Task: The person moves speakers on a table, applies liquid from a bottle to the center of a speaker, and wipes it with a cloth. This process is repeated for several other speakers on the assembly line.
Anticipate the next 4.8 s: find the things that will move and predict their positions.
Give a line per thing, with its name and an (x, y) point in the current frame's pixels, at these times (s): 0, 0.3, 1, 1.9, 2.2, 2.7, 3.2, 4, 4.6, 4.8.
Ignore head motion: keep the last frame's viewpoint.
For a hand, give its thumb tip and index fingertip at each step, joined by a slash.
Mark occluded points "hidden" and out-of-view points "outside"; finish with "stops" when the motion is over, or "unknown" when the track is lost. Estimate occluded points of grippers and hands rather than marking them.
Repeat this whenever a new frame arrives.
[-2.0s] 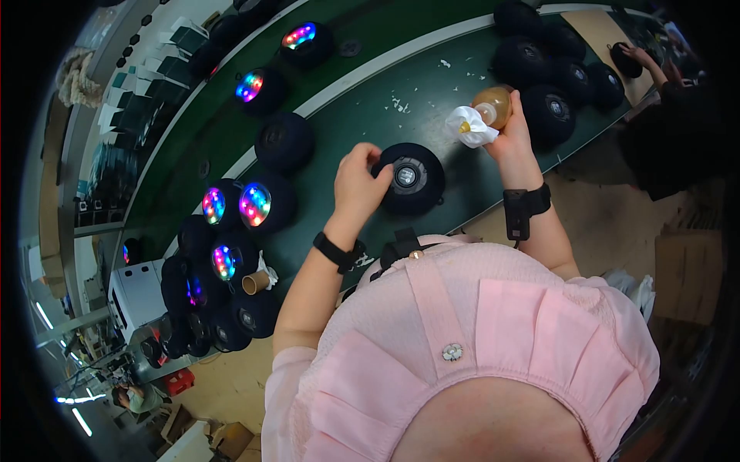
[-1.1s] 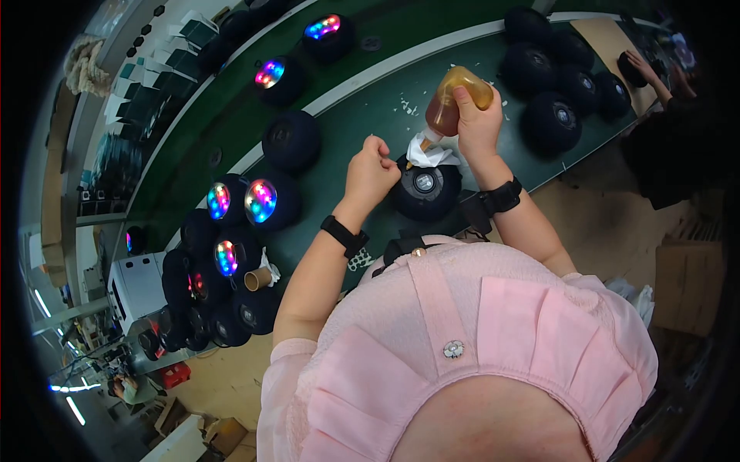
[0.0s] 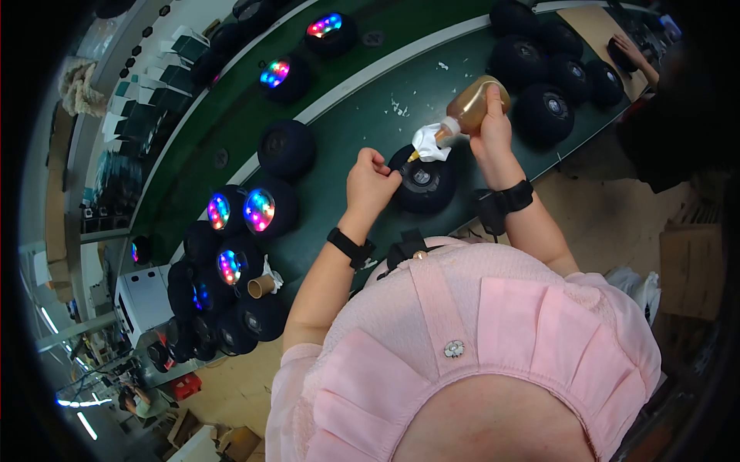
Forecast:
squeeze bottle of amber glue with tissue on nozzle: (468, 110) (515, 120) (607, 185) (574, 119) (589, 133) (589, 139) (575, 136) (541, 107) (564, 140) (576, 154)
round navy speaker: (422, 180) (425, 176) (475, 99) stops
round navy speaker with LED face: (331, 35) (331, 35) (345, 20) (386, 112) (419, 131) stops
round navy speaker with LED face: (284, 80) (284, 80) (284, 80) (284, 80) (312, 61) (336, 78) (355, 98) (351, 116) stops
cardboard tube with white cloth: (264, 284) (264, 284) (264, 284) (264, 284) (264, 284) (264, 284) (264, 284) (261, 283) (297, 113) (321, 94)
left hand: (395, 173)/(380, 164) (417, 199)/(384, 156) (357, 9)/outside (382, 113)/(367, 105) (299, 38)/(281, 38) (333, 77)/(312, 52) (361, 114)/(358, 77) (266, 284)/(250, 287) (292, 113)/(276, 103) (321, 93)/(305, 82)
right hand: (495, 87)/(483, 88) (543, 100)/(522, 97) (634, 178)/(619, 171) (599, 101)/(579, 98) (611, 116)/(594, 111) (610, 121)/(591, 119) (598, 118)/(576, 112) (557, 84)/(534, 84) (588, 121)/(567, 115) (600, 138)/(580, 130)

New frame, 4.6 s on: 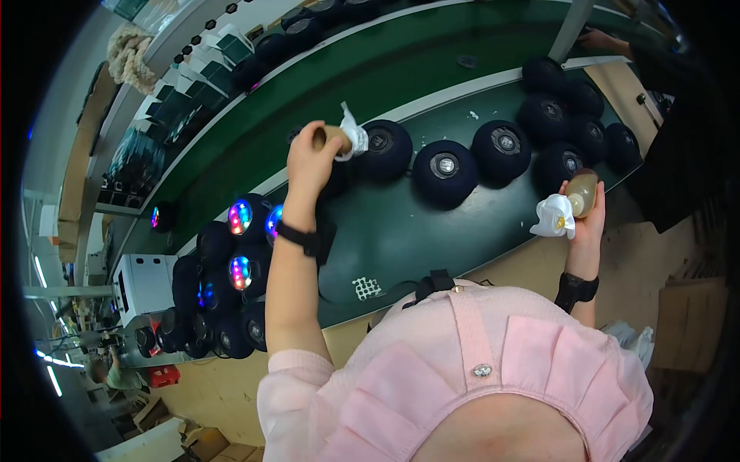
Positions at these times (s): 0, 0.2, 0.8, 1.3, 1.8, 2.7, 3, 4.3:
squeeze bottle of amber glue with tissue on nozzle: (576, 199) (585, 212) (586, 213) (583, 213) (574, 208) (591, 209) (592, 213) (589, 195)
cardboard tube with white cloth: (338, 140) (363, 126) (370, 126) (375, 130) (380, 130) (418, 133) (445, 154) (432, 144)
left hand: (336, 140)/(321, 126) (365, 126)/(351, 112) (373, 125)/(359, 111) (379, 131)/(362, 114) (385, 131)/(369, 115) (433, 138)/(415, 106) (457, 164)/(450, 138) (432, 154)/(414, 129)
right hand: (600, 182)/(581, 175) (608, 198)/(592, 190) (609, 200)/(591, 192) (605, 198)/(588, 190) (594, 195)/(577, 189) (614, 200)/(596, 190) (614, 203)/(597, 194) (608, 184)/(590, 176)

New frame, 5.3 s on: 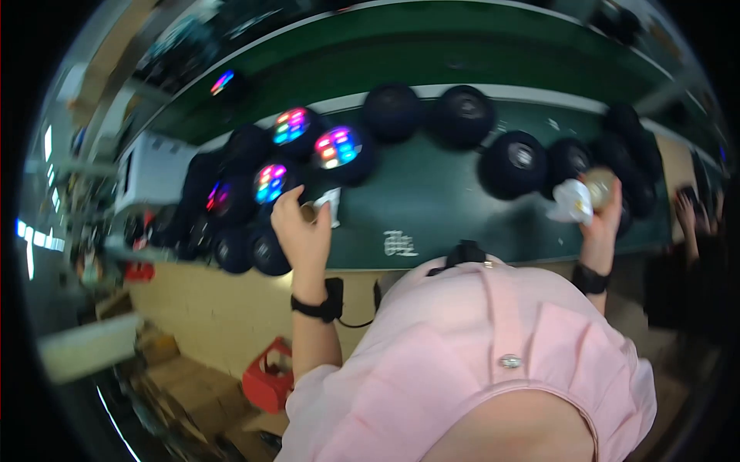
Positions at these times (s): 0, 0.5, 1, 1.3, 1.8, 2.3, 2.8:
squeeze bottle of amber glue with tissue on nozzle: (591, 192) (594, 186) (583, 190) (576, 185) (577, 178) (562, 164) (546, 142)
round navy speaker with LED face: (513, 165) (516, 164) (503, 171) (495, 175) (495, 171) stops
left hand: (323, 207)/(300, 190) (512, 181)/(516, 161) (493, 186)/(493, 173) (492, 206)/(493, 179) (496, 206)/(495, 198) (495, 206)/(490, 199) (494, 205)/(489, 200)
right hand: (614, 179)/(600, 171) (623, 191)/(609, 179) (613, 193)/(598, 181) (606, 186)/(592, 176) (607, 178)/(594, 169) (585, 158)/(577, 151) (556, 130)/(563, 130)

